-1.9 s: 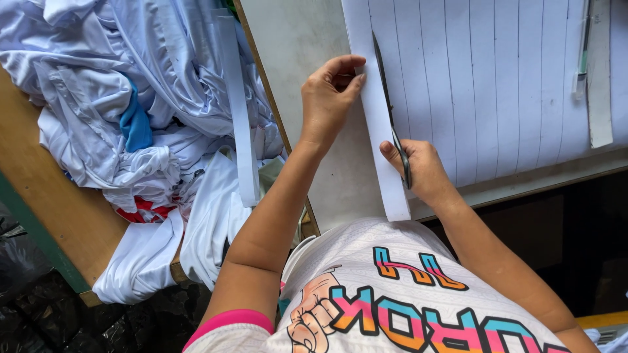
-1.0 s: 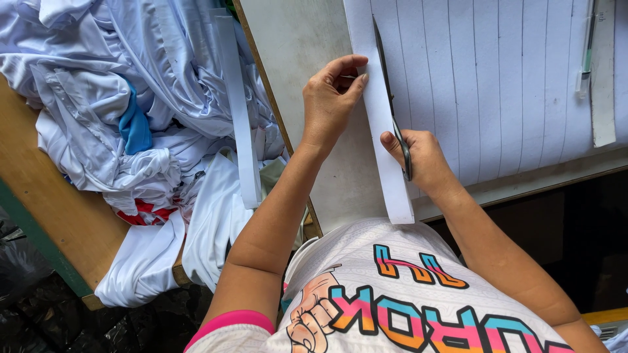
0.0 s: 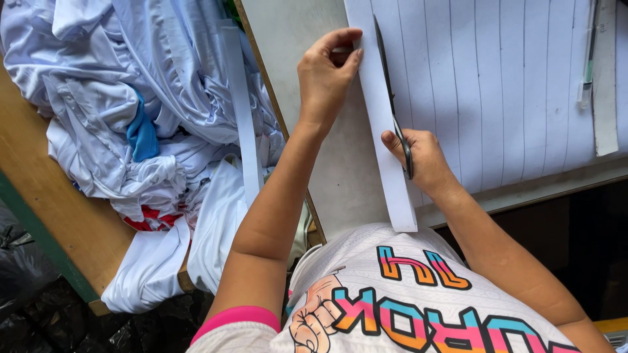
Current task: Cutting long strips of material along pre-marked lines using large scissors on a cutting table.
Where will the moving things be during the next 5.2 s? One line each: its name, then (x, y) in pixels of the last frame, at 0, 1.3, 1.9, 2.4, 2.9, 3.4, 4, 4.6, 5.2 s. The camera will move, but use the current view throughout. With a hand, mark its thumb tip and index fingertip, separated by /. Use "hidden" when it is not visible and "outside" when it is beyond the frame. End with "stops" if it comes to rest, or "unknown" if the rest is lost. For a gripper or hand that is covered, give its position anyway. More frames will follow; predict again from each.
large black scissors: (392, 103) (384, 57) (379, 35) (373, 12) outside (407, 100) (468, 237) (432, 233) (429, 231)
long white fabric strip: (380, 113) (375, 101) (374, 98) (375, 99) (372, 98) (230, 118) (271, 133) stops
long white fabric strip: hidden hidden hidden hidden hidden hidden hidden (406, 152) (412, 177)
left hand: (361, 51)/(361, 33) (362, 41)/(358, 22) (354, 18)/outside (354, 20)/outside (354, 19)/outside (209, 77)/(204, 65) (353, 165)/(348, 158) (416, 201)/(398, 196) (419, 207)/(405, 216)
right hand: (381, 134)/(414, 153) (369, 87)/(410, 111) (364, 65)/(407, 91) (357, 38)/(401, 70) (355, 20)/(394, 61) (413, 134)/(416, 162) (472, 278)/(470, 283) (445, 273)/(430, 273) (435, 270)/(430, 276)

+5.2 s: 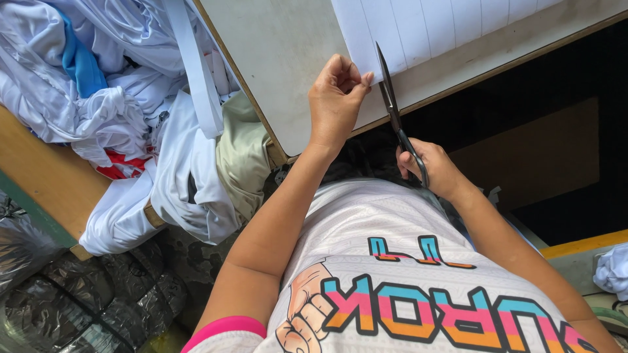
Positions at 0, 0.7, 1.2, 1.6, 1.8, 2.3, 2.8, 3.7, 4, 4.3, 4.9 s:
large black scissors: (394, 112) (393, 113) (394, 114) (390, 104) (389, 101) (387, 93) (387, 92) (385, 73) (380, 61) (381, 62) (377, 51)
long white fabric strip: (354, 29) (354, 34) (356, 35) (353, 29) (352, 27) (349, 20) (347, 12) outside outside outside outside
left hand: (372, 75)/(353, 86) (370, 78)/(365, 60) (370, 78)/(366, 60) (371, 79)/(366, 60) (371, 79)/(366, 59) (371, 79)/(366, 61) (359, 59)/(354, 41) (357, 62)/(354, 42) (357, 62)/(352, 42) (344, 22)/(339, 3) (343, 24)/(341, 2)
right hand: (400, 154)/(403, 171) (397, 157)/(403, 171) (394, 158)/(406, 174) (390, 147)/(403, 166) (390, 146)/(402, 165) (386, 136)/(404, 158) (386, 132)/(402, 156) (378, 106)/(394, 140) (372, 92)/(387, 129) (371, 91)/(387, 130) (368, 78)/(386, 117)

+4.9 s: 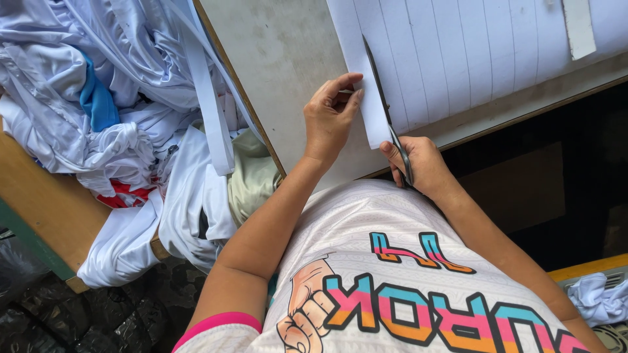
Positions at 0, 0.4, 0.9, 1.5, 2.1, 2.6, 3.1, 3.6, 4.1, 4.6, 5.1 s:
large black scissors: (388, 116) (386, 103) (384, 94) (380, 83) (377, 70) (374, 58) (370, 43) (361, 19) (361, 15) outside outside
long white fabric strip: (354, 49) (354, 48) (353, 42) (350, 35) (351, 33) (349, 28) (349, 27) (348, 24) (347, 23) (344, 17) (343, 14)
left hand: (359, 92)/(358, 75) (359, 92)/(359, 77) (360, 82)/(354, 64) (350, 51)/(351, 32) (350, 51)/(351, 32) (340, 13)/outside (337, 16)/outside (336, 14)/outside outside outside outside
right hand: (380, 138)/(394, 171) (378, 129)/(391, 161) (375, 119)/(389, 151) (372, 112)/(399, 137) (367, 104)/(397, 127) (363, 90)/(399, 112) (359, 79)/(397, 100) (351, 54)/(389, 77) (350, 49)/(390, 71) (340, 21)/(384, 47) (335, 11)/(383, 36)

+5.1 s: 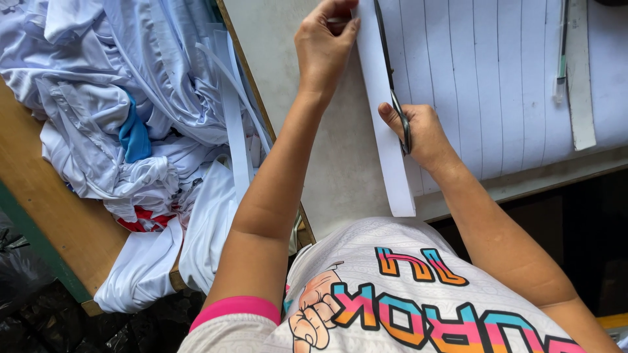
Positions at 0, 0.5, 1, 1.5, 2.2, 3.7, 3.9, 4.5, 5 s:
large black scissors: (391, 78) (390, 68) (386, 49) (379, 15) outside (431, 229) (430, 226) stops
long white fabric strip: (381, 103) (380, 102) (379, 97) (376, 92) (370, 97) (293, 171) stops
long white fabric strip: hidden hidden hidden hidden hidden (407, 149) (408, 153) (413, 168) (411, 168)
left hand: (358, 19)/(358, 3) (357, 20)/(359, 5) (357, 22)/(358, 2) (356, 23)/(358, 2) (354, 29)/(356, 10) (418, 191)/(401, 189) (415, 194)/(403, 195) (420, 199)/(418, 191) (416, 197)/(418, 185)
right hand: (376, 105)/(415, 127) (375, 97)/(415, 119) (370, 77)/(411, 100) (364, 40)/(402, 75) outside/(382, 36) (440, 262)/(424, 267) (436, 261)/(424, 265) (432, 263)/(431, 268) (432, 264)/(429, 267)

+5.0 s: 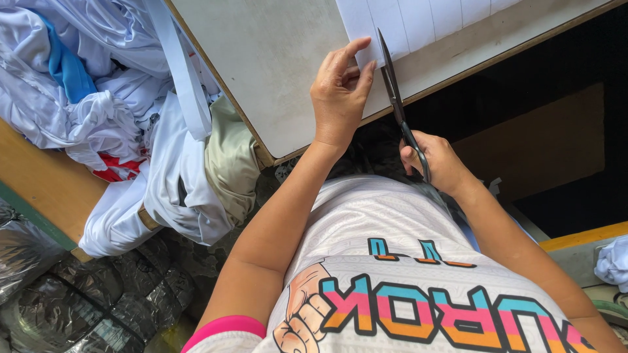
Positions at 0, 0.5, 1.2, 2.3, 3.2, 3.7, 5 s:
large black scissors: (396, 104) (397, 105) (396, 105) (394, 97) (389, 82) (387, 73) (386, 58)
long white fabric strip: (357, 20) (359, 24) (358, 25) (354, 15) (349, 2) outside outside
left hand: (373, 65)/(369, 43) (372, 65)/(368, 43) (371, 65)/(368, 43) (373, 64)/(369, 43) (372, 65)/(368, 46) (371, 64)/(368, 46) (357, 37)/(354, 14)
right hand: (401, 150)/(406, 163) (400, 150)/(407, 164) (397, 149)/(404, 164) (392, 141)/(408, 162) (385, 127)/(407, 150) (383, 115)/(405, 142) (376, 92)/(395, 129)

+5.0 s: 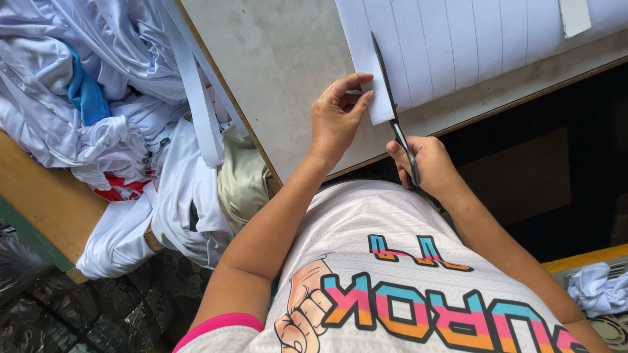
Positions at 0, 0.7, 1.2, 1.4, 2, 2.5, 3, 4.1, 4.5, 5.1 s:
large black scissors: (394, 112) (394, 103) (391, 95) (390, 93) (383, 67) (382, 61) (379, 45) (369, 15) outside outside
long white fabric strip: (357, 31) (353, 16) (349, 4) (349, 5) (349, 4) outside outside outside stops
left hand: (371, 94)/(369, 76) (366, 73)/(362, 56) (362, 69)/(364, 56) (362, 69)/(364, 56) (362, 69)/(364, 57) (345, 24)/(346, 11) (346, 19)/(348, 9) outside stops
right hand: (386, 140)/(400, 171) (383, 129)/(398, 164) (379, 121)/(395, 157) (377, 119)/(393, 154) (372, 94)/(387, 129) (373, 90)/(396, 124) (367, 76)/(390, 109) (357, 51)/(396, 76) (353, 33)/(394, 61) (357, 24)/(379, 66)

